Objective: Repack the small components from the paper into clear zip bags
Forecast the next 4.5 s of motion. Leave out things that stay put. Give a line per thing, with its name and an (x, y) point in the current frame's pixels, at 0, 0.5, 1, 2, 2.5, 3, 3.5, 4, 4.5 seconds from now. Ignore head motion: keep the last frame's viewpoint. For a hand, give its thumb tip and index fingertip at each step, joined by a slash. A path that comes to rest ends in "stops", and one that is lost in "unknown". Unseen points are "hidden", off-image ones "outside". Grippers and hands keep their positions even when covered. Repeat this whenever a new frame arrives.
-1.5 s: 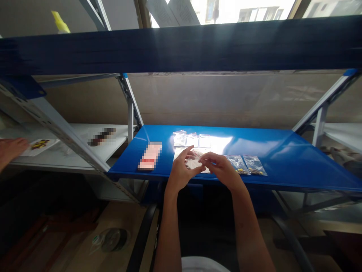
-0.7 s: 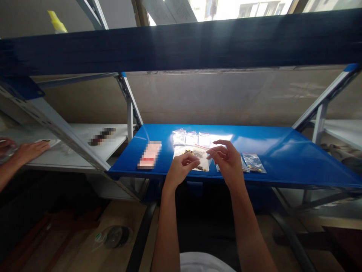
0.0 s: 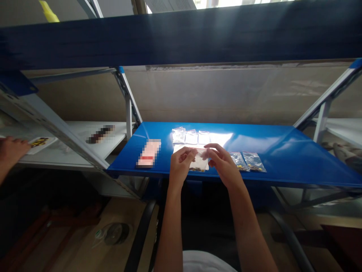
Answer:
clear zip bag: (199, 159) (201, 163) (204, 166) (282, 159) (272, 160) (266, 163) stops
clear zip bag: hidden hidden hidden hidden hidden hidden (179, 135) (182, 134) (189, 162)
left hand: (198, 151)/(199, 153) (203, 155)/(202, 156) (206, 158)/(205, 159) (266, 151)/(266, 150) (259, 152)/(259, 151) (240, 142)/(238, 142) (175, 138)/(172, 138) (179, 137)/(179, 138) (181, 160)/(181, 153)
right hand: (207, 150)/(204, 149) (204, 155)/(205, 159) (210, 157)/(207, 158) (278, 162)/(279, 162) (272, 165)/(275, 162) (256, 152)/(255, 153) (186, 138)/(184, 135) (186, 133)/(189, 130) (195, 155)/(200, 157)

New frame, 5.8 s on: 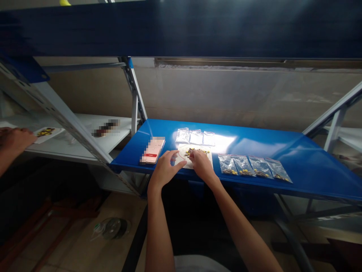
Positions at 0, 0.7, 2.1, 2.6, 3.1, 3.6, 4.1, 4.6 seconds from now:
clear zip bag: (179, 160) (179, 166) (176, 168) (172, 166) (175, 165) (177, 165) (173, 165) (177, 163)
left hand: (186, 161)/(181, 152) (191, 161)/(191, 154) (186, 160)/(186, 154) (182, 159)/(180, 151) (187, 162)/(185, 153) (188, 163)/(187, 152) (183, 161)/(181, 152) (187, 161)/(186, 153)
right hand: (192, 157)/(190, 158) (189, 153)/(185, 155) (185, 151)/(180, 155) (188, 154)/(186, 155) (185, 155)/(182, 158) (189, 150)/(185, 152) (191, 154)/(188, 155) (184, 153)/(182, 155)

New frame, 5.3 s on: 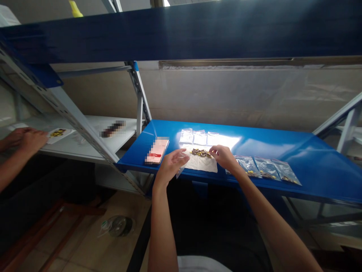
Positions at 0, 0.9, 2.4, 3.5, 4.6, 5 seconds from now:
clear zip bag: (181, 165) (180, 172) (187, 170) (187, 168) (199, 159) (197, 164)
left hand: (190, 156)/(187, 150) (191, 161)/(182, 155) (196, 166)/(194, 153) (198, 163)/(194, 150) (198, 159)/(195, 156) (194, 154)/(195, 156)
right hand: (212, 152)/(210, 153) (215, 150)/(213, 153) (209, 156)/(209, 155) (192, 168)/(191, 162) (207, 157)/(206, 154) (204, 161)/(203, 161)

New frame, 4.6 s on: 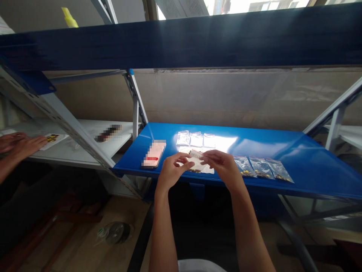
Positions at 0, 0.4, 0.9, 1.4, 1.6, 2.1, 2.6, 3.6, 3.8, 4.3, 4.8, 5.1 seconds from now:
clear zip bag: (195, 162) (193, 167) (195, 170) (198, 167) (204, 171) (267, 176) (304, 170) (300, 174) stops
clear zip bag: hidden hidden hidden hidden hidden hidden hidden hidden hidden (195, 139) (201, 136) (211, 140)
left hand: (194, 162)/(192, 159) (191, 157)/(191, 159) (195, 158)/(194, 161) (199, 160)/(198, 161) (205, 161)/(205, 163) (258, 164)/(262, 162) (295, 159)/(294, 158) (199, 149)/(201, 147) (179, 139)/(179, 136) (189, 136)/(188, 132) (199, 139)/(194, 134) (206, 139)/(206, 139)
right hand: (203, 160)/(202, 157) (200, 164)/(199, 163) (198, 160)/(199, 163) (199, 163)/(201, 166) (207, 164)/(208, 167) (265, 177)/(260, 174) unknown

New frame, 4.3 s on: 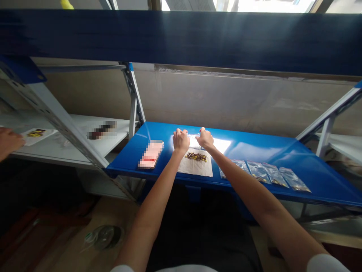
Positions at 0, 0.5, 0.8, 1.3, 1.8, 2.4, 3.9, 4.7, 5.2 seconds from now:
clear zip bag: (193, 141) (199, 138) (211, 143) (200, 162) (197, 165) (188, 164) (190, 170) stops
left hand: (187, 137)/(187, 133) (198, 140)/(193, 135) (206, 141)/(205, 141) (192, 160)/(190, 151) (202, 165)/(196, 152) (197, 160)/(194, 158) (200, 166)/(198, 158) stops
right hand: (196, 137)/(199, 132) (200, 134)/(202, 134) (215, 145)/(215, 137) (211, 157)/(212, 162) (199, 161)/(201, 166) (207, 161)/(204, 162) (205, 154)/(202, 157) (202, 156)/(202, 159) (206, 155)/(206, 156)

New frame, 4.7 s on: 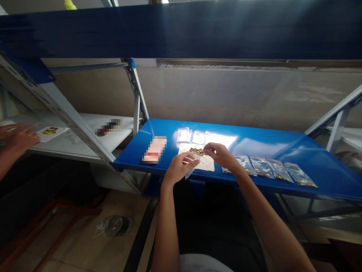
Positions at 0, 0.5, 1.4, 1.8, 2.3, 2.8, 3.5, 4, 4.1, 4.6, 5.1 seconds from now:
right hand: (204, 151)/(203, 154) (207, 150)/(208, 151) (199, 155)/(200, 161) (204, 151)/(203, 151) (200, 148)/(199, 151) (195, 155)/(195, 159) (206, 150)/(206, 150) (203, 146)/(203, 148) (199, 150)/(199, 152) (198, 153)/(198, 152) (210, 152)/(208, 153)

